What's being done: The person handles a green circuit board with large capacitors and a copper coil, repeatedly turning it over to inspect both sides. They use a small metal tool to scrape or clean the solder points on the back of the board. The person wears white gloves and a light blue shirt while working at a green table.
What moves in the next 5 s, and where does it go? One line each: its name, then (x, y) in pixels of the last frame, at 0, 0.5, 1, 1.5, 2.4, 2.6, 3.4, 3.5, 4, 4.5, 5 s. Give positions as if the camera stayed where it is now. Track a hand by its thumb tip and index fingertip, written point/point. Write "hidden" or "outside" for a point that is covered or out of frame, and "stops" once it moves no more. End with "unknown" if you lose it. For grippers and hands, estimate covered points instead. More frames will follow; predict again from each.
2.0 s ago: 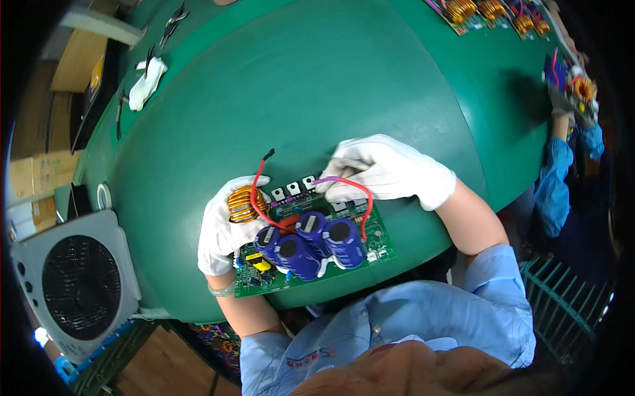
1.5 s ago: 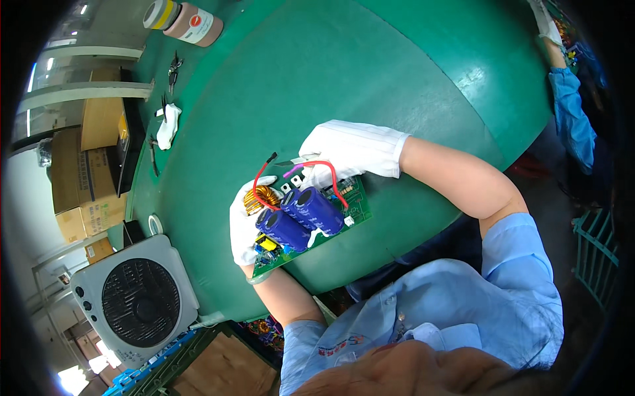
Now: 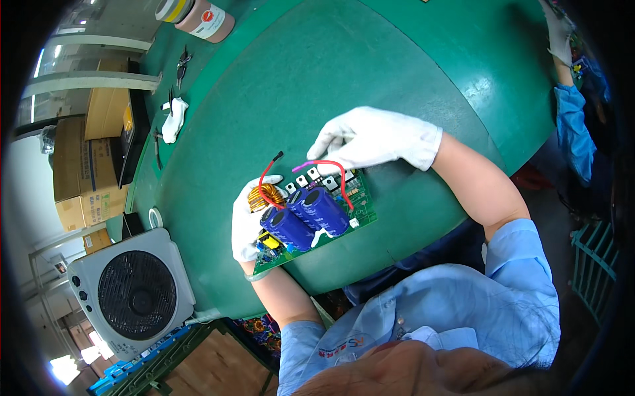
green circuit board with capacitors and copper coil: (310, 216) (296, 213) (266, 165) (251, 158) (313, 128) (311, 131) (310, 143) (308, 136) (308, 137) (315, 131) (314, 154)
small flat metal scraper blade: hidden (325, 145) (339, 78) (338, 91) (352, 73) (350, 79) (336, 72) (330, 67) (332, 70) (338, 78) (347, 90)
left hand: (281, 199)/(276, 179) (275, 200)/(271, 177) (245, 175)/(227, 171) (237, 176)/(218, 183) (247, 172)/(244, 159) (262, 168)/(256, 157) (230, 182)/(232, 151) (226, 183)/(228, 151) (235, 179)/(210, 155) (335, 140)/(292, 102) (298, 126)/(276, 87)
right hand: (322, 169)/(320, 159) (345, 181)/(323, 173) (320, 101)/(315, 96) (317, 110)/(316, 106) (351, 108)/(333, 81) (351, 120)/(332, 83) (335, 119)/(316, 96) (328, 111)/(313, 93) (326, 112)/(314, 96) (324, 123)/(318, 103) (334, 137)/(322, 109)

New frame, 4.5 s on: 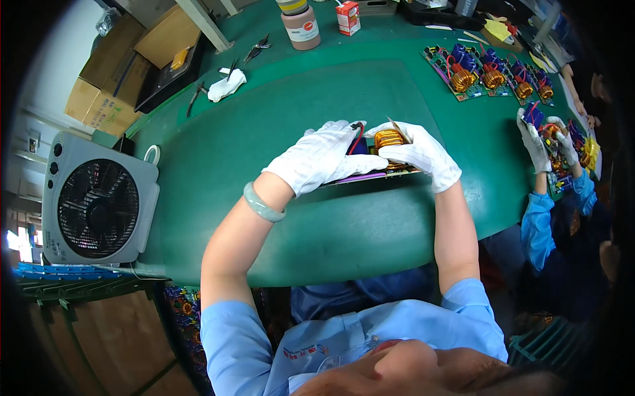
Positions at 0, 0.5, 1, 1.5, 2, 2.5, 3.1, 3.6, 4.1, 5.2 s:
green circuit board with capacitors and copper coil: (365, 156) (356, 173) (354, 173) (353, 177) (352, 177) (354, 182) (351, 184) (348, 182) (346, 182) (350, 186)
small flat metal scraper blade: (399, 130) (402, 140) (407, 143) (414, 148) (414, 145) (417, 150) (416, 152) (419, 150) (422, 151) (418, 161)
left hand: (386, 166)/(355, 129) (368, 144)/(358, 111) (344, 183)/(333, 133) (306, 160)/(306, 139) (323, 177)/(318, 141) (340, 178)/(335, 142) (347, 183)/(336, 141) (314, 159)/(328, 143) (325, 179)/(329, 147) (312, 160)/(325, 146)
right hand: (376, 154)/(373, 140) (380, 166)/(376, 145) (390, 175)/(379, 147) (395, 180)/(384, 149) (396, 181)/(388, 148) (400, 189)/(390, 152) (398, 191)/(389, 154) (403, 191)/(392, 152) (408, 192)/(395, 152) (402, 203)/(391, 161)

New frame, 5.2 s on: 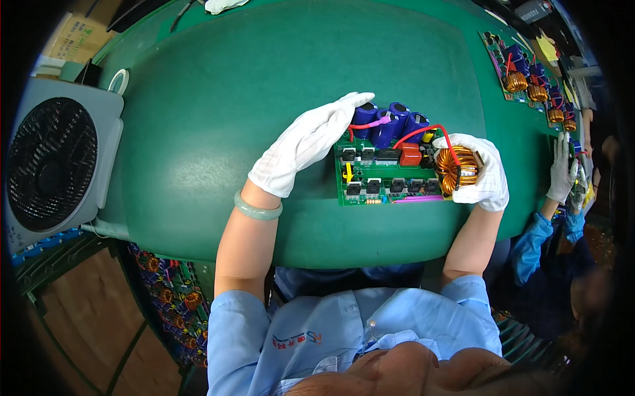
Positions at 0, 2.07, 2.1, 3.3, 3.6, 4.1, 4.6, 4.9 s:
green circuit board with capacitors and copper coil: (399, 163) (410, 131) (409, 129) (325, 121) (326, 121) (327, 121) (322, 124) (323, 124)
small flat metal scraper blade: (478, 158) (480, 132) (479, 132) hidden hidden hidden (469, 124) (446, 114)
left hand: (352, 114)/(365, 99) (266, 75)/(281, 77) (267, 75)/(281, 77) (242, 99)/(246, 76) (246, 117)/(252, 110) (267, 102)/(270, 85) (271, 98)/(273, 81) (261, 94)/(260, 86)
right hand: (449, 199)/(444, 144) (453, 140)/(449, 109) (451, 140)/(448, 108) (406, 126)/(403, 106) (410, 127)/(406, 109) (410, 127)/(406, 112) (451, 104)/(438, 94) (421, 110)/(413, 104)

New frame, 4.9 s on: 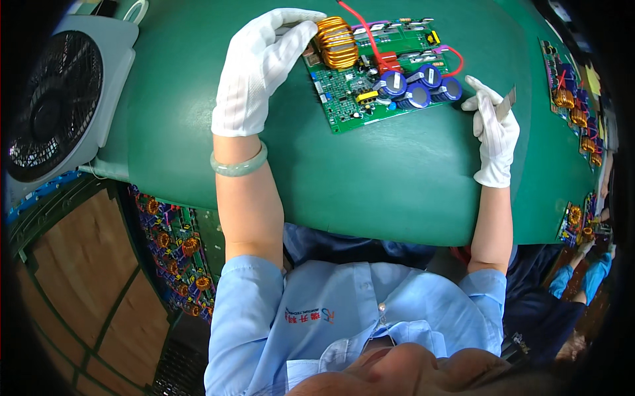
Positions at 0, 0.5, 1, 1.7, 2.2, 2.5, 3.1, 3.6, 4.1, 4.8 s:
green circuit board with capacitors and copper coil: (379, 75) (382, 74) (384, 74) (386, 78) (398, 81) (383, 76) (381, 43) (406, 56) (413, 65) (419, 68)
small flat metal scraper blade: (504, 106) (513, 114) (516, 111) (519, 111) (528, 115) (509, 97) (518, 94) (515, 120) (523, 130) (527, 133)
left hand: (313, 26)/(311, 18) (316, 25)/(319, 19) (339, 40)/(333, 18) (339, 43)/(338, 28) (357, 80)/(363, 42) (351, 76)/(346, 45) (321, 46)/(358, 47) (344, 55)/(377, 67) (364, 60)/(397, 65) (381, 50)/(414, 63)
right hand: (481, 93)/(471, 83) (498, 96)/(472, 83) (501, 96)/(472, 82) (505, 94)/(474, 80) (514, 99)/(485, 83) (501, 87)/(477, 75) (509, 92)/(484, 63) (493, 104)/(480, 80) (498, 108)/(488, 83) (502, 113)/(491, 88)

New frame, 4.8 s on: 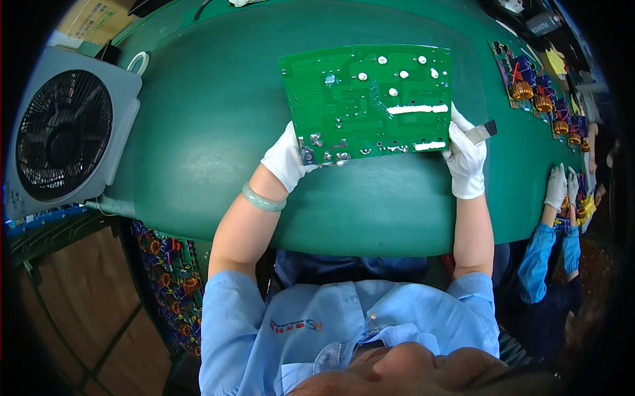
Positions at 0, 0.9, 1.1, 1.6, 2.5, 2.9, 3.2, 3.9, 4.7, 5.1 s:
small flat metal scraper blade: (479, 133) (481, 131) (467, 115) (358, 142) (336, 163) (349, 156) stops
left hand: (334, 94)/(364, 99) (333, 93)/(364, 102) (333, 98)/(353, 105) (317, 95)/(343, 103) (324, 100)/(338, 104) (317, 97)/(342, 103) (318, 97)/(343, 102) (324, 100)/(346, 104) stops
right hand: (452, 122)/(439, 103) (453, 120)/(443, 102) (443, 116)/(439, 103) (373, 149)/(354, 121) (362, 168)/(346, 143) (373, 162)/(358, 140) stops

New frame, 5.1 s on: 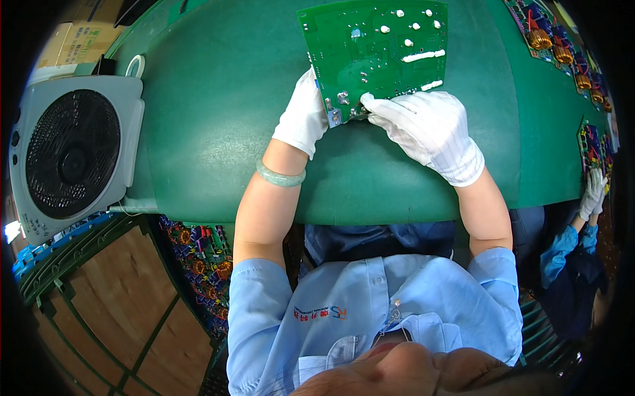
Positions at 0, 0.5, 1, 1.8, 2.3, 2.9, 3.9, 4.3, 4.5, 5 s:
green circuit board with capacitors and copper coil: (375, 57) (375, 56) (382, 56) (381, 51) (380, 51) (378, 63) (355, 66) (346, 72) stops
small flat metal scraper blade: (361, 116) (366, 110) (356, 147) (368, 113) (368, 114) (496, 50) (471, 33) (382, 20) stops
left hand: (330, 57)/(352, 61) (329, 56)/(353, 59) (331, 55)/(353, 59) (331, 51)/(354, 57) (327, 51)/(352, 57) (317, 54)/(353, 52) (289, 58)/(315, 54) (294, 57)/(318, 53) stops
right hand: (388, 122)/(371, 99) (388, 122)/(376, 93) (378, 152)/(364, 132) (391, 130)/(379, 99) (391, 126)/(380, 103) (484, 51)/(469, 41) (464, 36)/(456, 30) (401, 29)/(399, 4) (397, 33)/(397, 14) (400, 32)/(399, 13)

